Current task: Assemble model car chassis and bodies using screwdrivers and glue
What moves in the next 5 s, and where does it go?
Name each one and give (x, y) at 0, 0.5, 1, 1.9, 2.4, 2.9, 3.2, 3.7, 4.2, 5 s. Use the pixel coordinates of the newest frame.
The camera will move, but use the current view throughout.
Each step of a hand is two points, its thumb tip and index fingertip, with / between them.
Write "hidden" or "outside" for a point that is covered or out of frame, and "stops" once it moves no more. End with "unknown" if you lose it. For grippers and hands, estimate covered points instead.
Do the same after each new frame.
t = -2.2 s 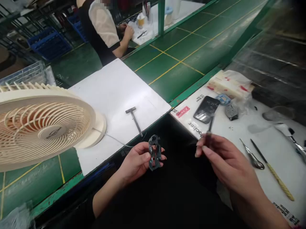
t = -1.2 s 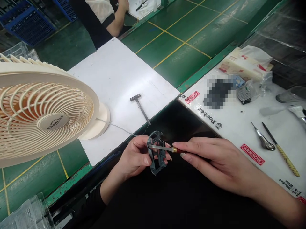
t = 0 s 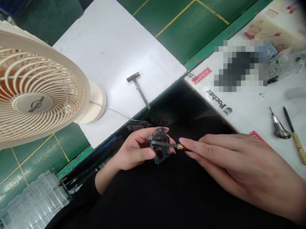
grey-blue model car body: (160, 145) (161, 143) (165, 148) stops
small file with dark red handle: (183, 148) (185, 146) (189, 146) (191, 153) (188, 150) stops
left hand: (157, 154)/(168, 130) (158, 152)/(168, 128) (160, 154)/(175, 132) (169, 162)/(181, 153) (166, 157)/(178, 150) (168, 160)/(179, 146) (168, 161)/(178, 151) (167, 162)/(179, 150) stops
right hand: (198, 152)/(182, 143) (198, 152)/(183, 151) (201, 149)/(182, 142) (207, 160)/(187, 153) (202, 156)/(183, 146) (202, 156)/(184, 150) (202, 157)/(184, 151) (202, 158)/(184, 152) (201, 155)/(184, 150) (200, 156)/(183, 150)

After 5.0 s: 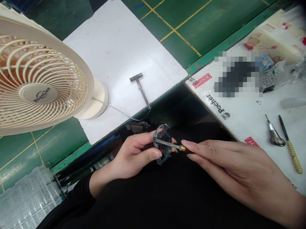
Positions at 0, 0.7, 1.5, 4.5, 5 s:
grey-blue model car body: (163, 144) (148, 121) (157, 131) (157, 135) (158, 135)
small file with dark red handle: (185, 149) (188, 131) (193, 140) stops
left hand: (165, 155)/(176, 146) (159, 142)/(147, 102) (172, 146)/(158, 109) (170, 151)/(160, 114) (170, 151)/(161, 115)
right hand: (197, 155)/(181, 148) (205, 145)/(187, 128) (225, 160)/(207, 145) (218, 155)/(205, 146) (213, 151)/(202, 142)

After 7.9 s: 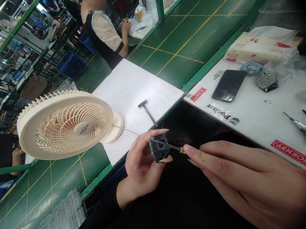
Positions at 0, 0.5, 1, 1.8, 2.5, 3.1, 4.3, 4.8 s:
grey-blue model car body: (159, 148) hidden hidden (165, 131) (191, 134) (188, 142) (189, 143) (194, 146)
small file with dark red handle: (185, 151) (186, 153) (187, 153) (250, 119) (285, 117) (280, 121) stops
right hand: (213, 169)/(190, 152) (215, 173)/(192, 155) (214, 170)/(191, 154) (251, 133)/(237, 121) (264, 124)/(270, 119) (203, 135)/(197, 136) (199, 137)/(195, 143) (200, 149)/(199, 153)

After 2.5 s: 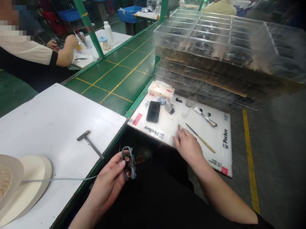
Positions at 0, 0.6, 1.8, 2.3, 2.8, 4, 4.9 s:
grey-blue model car body: (129, 163) (122, 175) (124, 175) (127, 177) (129, 180) (124, 179) (123, 177)
left hand: (127, 160)/(130, 152) (120, 178)/(123, 162) (120, 172)/(127, 161) (127, 175)/(129, 168) (129, 180)/(129, 172) (123, 177)/(124, 170) (122, 180)/(121, 170)
right hand: (174, 136)/(177, 131) (132, 164)/(132, 164) (128, 168)/(131, 172) (128, 181)/(135, 180) (129, 182)/(136, 182) (126, 182)/(128, 171) (128, 181)/(134, 178)

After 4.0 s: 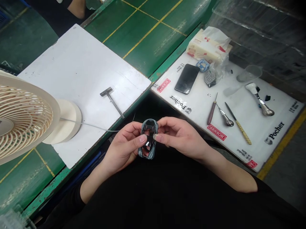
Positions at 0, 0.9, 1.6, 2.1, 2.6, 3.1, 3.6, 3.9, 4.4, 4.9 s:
grey-blue model car body: (148, 139) (148, 137) (147, 137) (152, 136) (147, 139) (154, 134) (155, 137) (156, 135) (153, 130) (152, 135)
left hand: (148, 137)/(149, 130) (148, 139)/(147, 129) (146, 134)/(147, 128) (156, 147)/(153, 131) (151, 146)/(144, 139) (147, 137)/(148, 128) (150, 133)/(149, 130) (151, 137)/(152, 131) (150, 144)/(146, 131) (146, 133)/(146, 130)
right hand: (152, 141)/(153, 132) (155, 141)/(158, 140) (151, 140)/(159, 137) (158, 134)/(158, 134) (156, 143)/(152, 142) (161, 125)/(162, 128) (159, 123)/(162, 127) (161, 121)/(164, 127) (164, 122)/(164, 125) (161, 128)/(160, 130)

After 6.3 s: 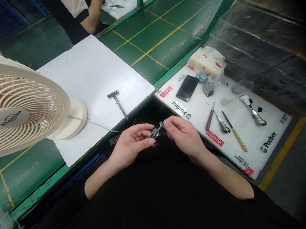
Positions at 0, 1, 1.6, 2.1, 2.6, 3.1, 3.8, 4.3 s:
grey-blue model car body: (157, 132) (155, 137) (159, 135) (156, 132) (156, 133) (153, 138) (157, 135) (159, 135)
left hand: (157, 143)/(154, 129) (152, 134)/(152, 130) (157, 142)/(155, 132) (156, 143)/(153, 128) (153, 137)/(151, 128) (150, 132)/(150, 128) (153, 141)/(150, 129) (152, 138)/(150, 125)
right hand: (161, 122)/(162, 130) (163, 128)/(165, 138) (163, 125)/(166, 137) (164, 123)/(166, 135) (162, 125)/(164, 137) (160, 128)/(163, 139) (164, 123)/(162, 131) (167, 122)/(169, 139)

